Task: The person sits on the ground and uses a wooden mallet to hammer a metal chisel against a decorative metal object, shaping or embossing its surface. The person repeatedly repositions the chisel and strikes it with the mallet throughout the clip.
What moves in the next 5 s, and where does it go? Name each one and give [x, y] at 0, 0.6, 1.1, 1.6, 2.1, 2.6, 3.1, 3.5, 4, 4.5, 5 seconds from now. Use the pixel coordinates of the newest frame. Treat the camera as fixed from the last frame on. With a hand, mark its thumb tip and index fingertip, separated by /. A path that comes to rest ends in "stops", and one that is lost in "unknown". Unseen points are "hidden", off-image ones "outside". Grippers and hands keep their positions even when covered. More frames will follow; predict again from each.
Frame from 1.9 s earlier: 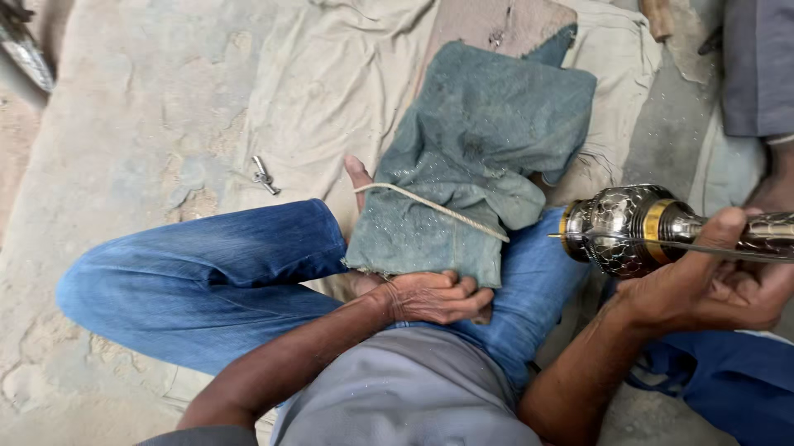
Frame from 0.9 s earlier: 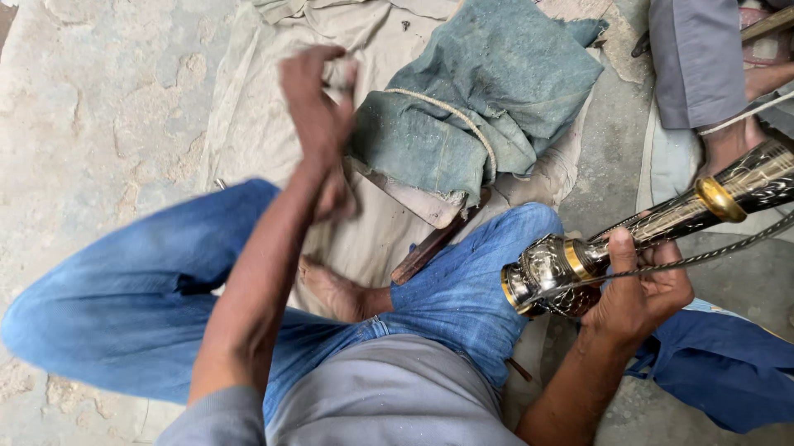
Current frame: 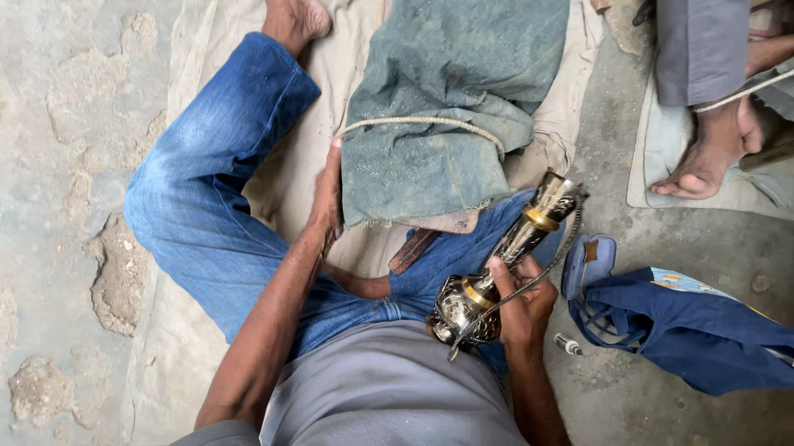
engraved metal ewer: [506, 263] [490, 265] [478, 263] [363, 240] [371, 243] stops
work stand padded with green cloth: [447, 111] [442, 117] [458, 94] stops
wooden mallet stick: [416, 247] [416, 247] hidden hidden hidden [511, 187] [549, 211] [598, 153] [518, 159] [529, 136] [524, 113]
metal chisel: hidden hidden outside [374, 306] [412, 307] [392, 162] [432, 128] [433, 132] [422, 133] [425, 126] [427, 124]
left hand: [341, 121]/[355, 127] [421, 225]/[447, 143] [438, 418]/[462, 371] [397, 271]/[391, 270] [429, 290]/[432, 273] [377, 177]/[390, 151] [418, 147]/[439, 117] [420, 152]/[438, 113] [412, 155]/[428, 115] [415, 151]/[427, 110] [418, 149]/[429, 105]
right hand: [494, 263]/[498, 251] [478, 262]/[482, 256] [438, 284]/[453, 241] [407, 272]/[402, 259] [461, 165]/[469, 138] [480, 155]/[541, 122] [483, 234]/[491, 227] [537, 217]/[558, 208] [562, 205]/[566, 172] [564, 196]/[569, 161] [556, 185]/[553, 149]

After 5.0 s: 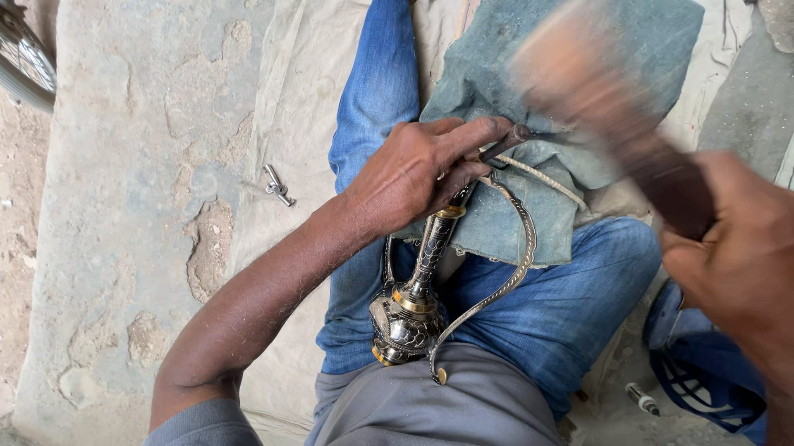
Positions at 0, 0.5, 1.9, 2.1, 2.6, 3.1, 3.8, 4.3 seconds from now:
wooden mallet stick: [627, 130] [638, 114] [652, 144] [682, 155] [730, 261] [681, 138] [589, 176] [686, 97]
metal chisel: [501, 145] [498, 140] [500, 144] [498, 147] [507, 180] [504, 174] [499, 178] [508, 173]
left hand: [488, 171]/[506, 124] [488, 168]/[507, 119] [494, 168]/[509, 112] [496, 169]/[507, 119] [494, 199]/[511, 161] [483, 197]/[507, 161] [490, 195]/[515, 156] [496, 197]/[519, 155]
right hand: [657, 223]/[659, 180] [659, 207]/[682, 159] [737, 214]/[721, 180] [759, 201]/[767, 187] [659, 230]/[728, 206] [632, 235]/[657, 210] [635, 224]/[649, 199] [632, 205]/[645, 181]

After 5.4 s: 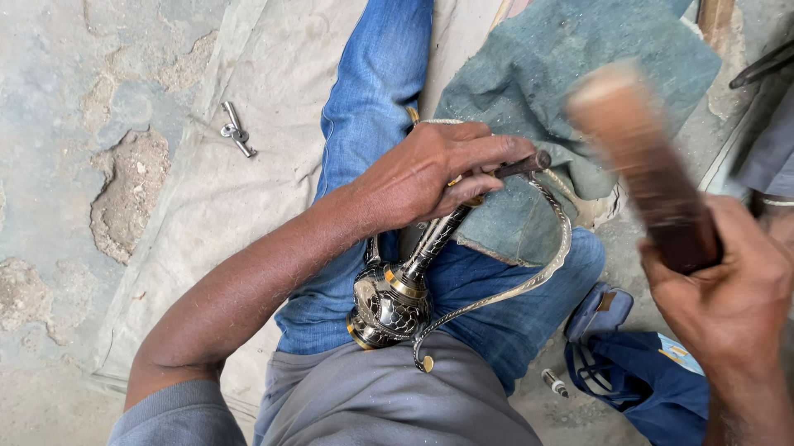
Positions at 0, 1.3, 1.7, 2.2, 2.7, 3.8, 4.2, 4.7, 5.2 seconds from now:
engraved metal ewer: [422, 254] [428, 254] [428, 252] [416, 253] [413, 230] [401, 219] stops
wooden mallet stick: [649, 171] [625, 159] [762, 215] [642, 231] [581, 265] [503, 273] [553, 258] [496, 270] [531, 265]
metal chisel: [519, 166] [519, 157] [508, 145] [432, 209] [450, 248] [439, 238] stops
left hand: [505, 188]/[532, 149] [505, 182]/[526, 141] [499, 178]/[517, 122] [430, 233]/[436, 199] [433, 263]/[454, 242] [413, 252]/[435, 231] [415, 250]/[444, 225] stops
right hand: [645, 237]/[659, 214] [676, 222]/[688, 203] [689, 191]/[725, 165] [607, 206]/[660, 192] [521, 315]/[546, 294] [508, 313]/[523, 293] [504, 311]/[525, 296] [497, 317]/[509, 298] [495, 311]/[512, 297]

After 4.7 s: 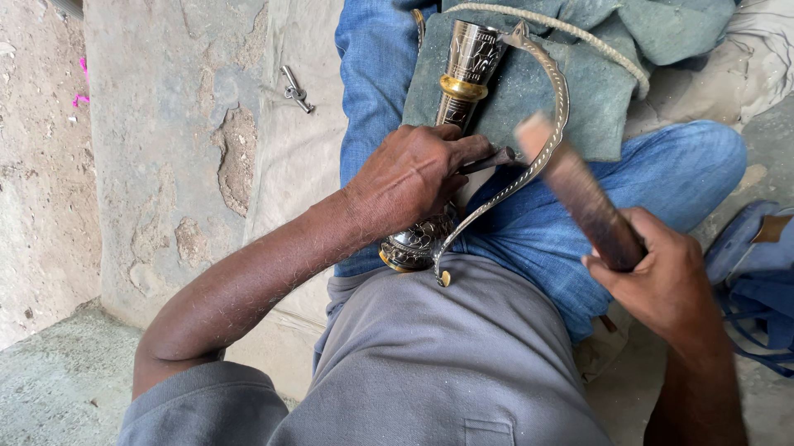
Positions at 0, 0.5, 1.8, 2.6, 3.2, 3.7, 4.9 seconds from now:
engraved metal ewer: [444, 146] [446, 145] [452, 157] [454, 160] [454, 161] [458, 168] [452, 159]
wooden mallet stick: [583, 196] [630, 182] [631, 189] [593, 195] [566, 201] [604, 160] [640, 197]
metal chisel: [489, 161] [492, 161] [486, 163] [486, 163] [473, 170] [484, 162] [501, 158]
right hand: [588, 252]/[602, 228] [583, 244]/[603, 225] [592, 308]/[625, 231] [601, 313]/[630, 226] [603, 308]/[638, 220] [604, 297]/[638, 204] [599, 319]/[637, 264]

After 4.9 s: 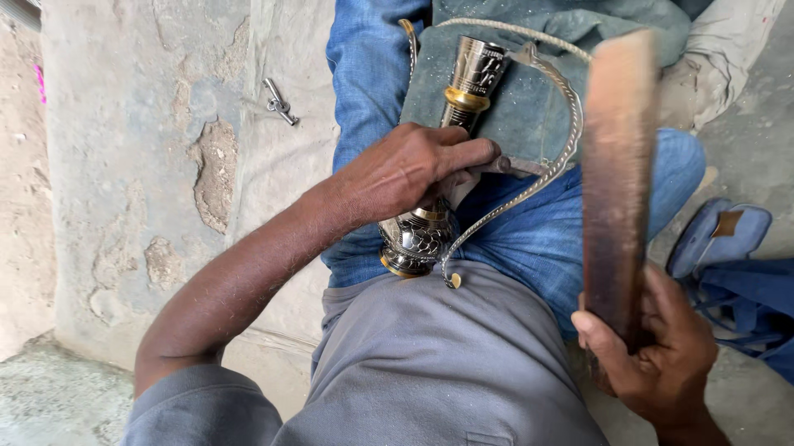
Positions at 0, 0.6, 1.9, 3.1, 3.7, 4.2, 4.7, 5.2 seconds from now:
engraved metal ewer: [442, 167] [440, 168] [448, 168] [454, 173] [456, 168] [458, 168] [444, 172] [438, 175]
wooden mallet stick: [617, 198] [577, 209] [561, 211] [576, 200] [600, 186] [653, 155] [724, 170] [601, 151]
metal chisel: [489, 165] [490, 162] [486, 160] [490, 160] [487, 164] [483, 159] [509, 111] [511, 114]
left hand: [464, 173]/[488, 155] [465, 176]/[490, 150] [473, 177]/[500, 138] [473, 184]/[498, 147] [476, 182]/[498, 147] [470, 182]/[488, 148] [497, 134]/[512, 105] [483, 135]/[512, 103]
right hand: [587, 315]/[617, 261] [560, 319]/[600, 256] [567, 308]/[596, 246] [584, 309]/[623, 245] [603, 308]/[650, 239] [591, 290]/[642, 222] [593, 275]/[641, 217] [583, 267]/[619, 207]

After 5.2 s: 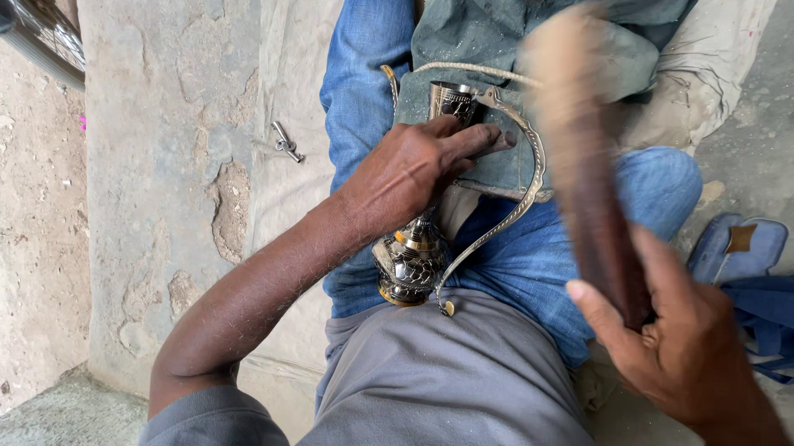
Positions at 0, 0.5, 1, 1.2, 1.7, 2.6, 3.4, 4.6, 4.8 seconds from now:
engraved metal ewer: [431, 204] [432, 207] [432, 207] [431, 209] [433, 206] [433, 208] [438, 205] [447, 205] [445, 205]
wooden mallet stick: [589, 173] [563, 210] [570, 182] [565, 194] [599, 154] [565, 177] [583, 170] [596, 123] [552, 175]
metal chisel: [496, 144] [493, 140] [489, 136] [478, 146] [485, 136] [469, 150] [472, 149] [475, 142] [461, 153]
left hand: [471, 164]/[495, 133] [470, 168]/[495, 134] [468, 167]/[488, 129] [474, 162]/[490, 126] [471, 162]/[489, 123] [477, 164]/[490, 124] [474, 169]/[485, 126] [472, 175]/[478, 128] [474, 172]/[480, 132]
right hand: [581, 290]/[613, 228] [582, 310]/[614, 231] [579, 297]/[619, 223] [581, 294]/[624, 218] [585, 286]/[626, 211] [595, 285]/[621, 212] [625, 282]/[655, 196] [594, 252]/[633, 164] [595, 279]/[621, 191]

